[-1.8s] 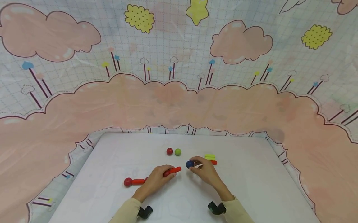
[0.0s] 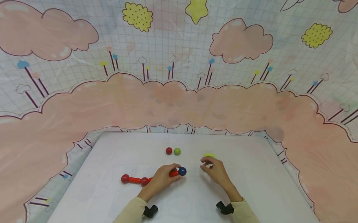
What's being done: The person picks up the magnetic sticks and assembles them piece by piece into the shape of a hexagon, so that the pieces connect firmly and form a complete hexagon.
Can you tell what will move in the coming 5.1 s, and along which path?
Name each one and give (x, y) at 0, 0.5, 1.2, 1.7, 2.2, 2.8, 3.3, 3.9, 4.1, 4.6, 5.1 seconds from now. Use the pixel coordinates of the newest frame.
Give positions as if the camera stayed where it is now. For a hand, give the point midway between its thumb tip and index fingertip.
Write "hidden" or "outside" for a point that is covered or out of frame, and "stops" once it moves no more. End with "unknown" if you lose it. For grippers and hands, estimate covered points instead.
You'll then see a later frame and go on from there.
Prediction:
blue magnetic ball: (182, 171) (182, 173) (180, 171) (182, 170) (180, 172) (181, 172) (180, 171) (180, 171) (180, 171) (180, 172) (175, 175)
red magnetic stick: (211, 162) (212, 163) (211, 162) (211, 160) (210, 164) (206, 163) (201, 165) (194, 167) (192, 168) (190, 169) (185, 173)
right hand: (197, 164) (205, 164) (208, 163) (210, 161) (209, 164) (205, 164) (199, 165) (192, 167) (190, 168) (188, 169) (183, 172)

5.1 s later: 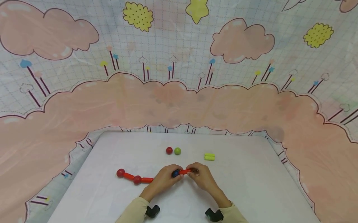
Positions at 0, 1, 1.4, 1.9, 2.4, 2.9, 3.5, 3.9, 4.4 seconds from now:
green magnetic ball: (177, 151) (177, 151) (177, 151) (177, 152) (181, 153) (186, 153) (192, 156) (194, 160) (194, 164)
right hand: (183, 171) (182, 153) (177, 151) (173, 151) (176, 152) (182, 152) (188, 155) (191, 159) (190, 164)

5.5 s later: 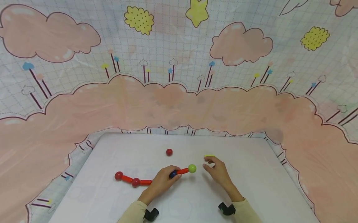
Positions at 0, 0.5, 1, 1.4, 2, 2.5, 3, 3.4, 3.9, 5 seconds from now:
lime green magnetic stick: hidden (210, 159) (210, 163) (209, 163) (206, 164) (204, 166) (201, 167) (202, 169) (201, 172) (201, 173)
left hand: (178, 173) (177, 173) (176, 173) (176, 173) (175, 172) (176, 171) (176, 171) (176, 173) (174, 173) (139, 176)
right hand: (200, 162) (205, 159) (205, 163) (205, 164) (200, 165) (197, 167) (195, 168) (196, 170) stops

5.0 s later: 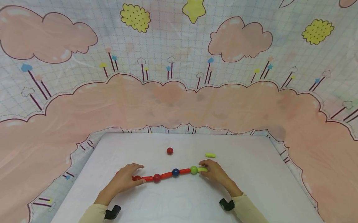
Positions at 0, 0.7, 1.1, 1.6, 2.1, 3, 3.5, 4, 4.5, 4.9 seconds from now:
chain of red magnetic sticks and balls: (147, 179) (147, 178) (146, 177) (146, 177) (146, 177) (139, 181) (144, 182) (143, 185) (143, 186) (145, 188)
blue magnetic ball: (176, 172) (175, 172) (175, 170) (174, 169) (174, 168) (171, 166) (169, 166) (167, 167) (164, 165) (159, 163)
red magnetic stick: (185, 172) (185, 171) (184, 169) (184, 168) (183, 166) (180, 166) (178, 165) (176, 167) (173, 165) (168, 165)
green magnetic ball: (194, 170) (194, 169) (193, 168) (192, 166) (192, 164) (189, 164) (187, 164) (184, 166) (182, 166) (177, 166)
lime green magnetic stick: (203, 170) (202, 169) (200, 168) (199, 166) (198, 164) (197, 165) (194, 165) (191, 166) (188, 168) (184, 168)
left hand: (141, 175) (138, 178) (135, 180) (136, 180) (137, 181) (150, 171) (149, 170) (152, 172) (151, 172) (148, 173)
right hand: (196, 169) (191, 169) (190, 168) (190, 166) (189, 164) (189, 165) (186, 165) (183, 166) (180, 167) (176, 167)

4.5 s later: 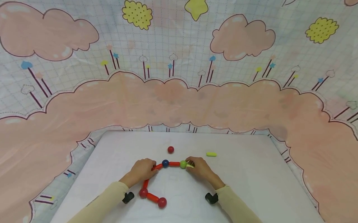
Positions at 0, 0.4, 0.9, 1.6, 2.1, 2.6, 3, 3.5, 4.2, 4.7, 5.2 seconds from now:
chain of red magnetic sticks and balls: (145, 185) (147, 187) (148, 189) (148, 194) (148, 195) stops
blue magnetic ball: (166, 164) (161, 162) (159, 163) (158, 162) stops
green magnetic ball: (183, 164) (179, 164) (178, 164) stops
red magnetic ball: (171, 150) (171, 150) (171, 150) (171, 150) (171, 150) (171, 150) (171, 150) (171, 148) (177, 143) (182, 142) (187, 145)
left hand: (153, 171) (150, 172) (152, 167) (179, 166) stops
right hand: (182, 165) (178, 166) (181, 169) (183, 167) (185, 160) (176, 151) (168, 148) (167, 149) (173, 143) (178, 142) (182, 145)

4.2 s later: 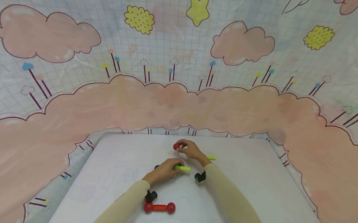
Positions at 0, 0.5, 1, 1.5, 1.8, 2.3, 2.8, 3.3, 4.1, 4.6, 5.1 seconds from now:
red magnetic ball: (177, 146) (182, 145) (187, 149) (190, 153) (193, 158) (194, 163) (193, 165) stops
lime green magnetic stick: (211, 157) (211, 157) (211, 157) (211, 157) (211, 157) (211, 157) (211, 157) (211, 158) (210, 158) (210, 160) (205, 164)
right hand: (173, 147) (178, 145) (182, 148) (186, 153) (189, 157) (190, 163) (189, 164) (200, 158) (207, 159) (206, 160) (201, 163)

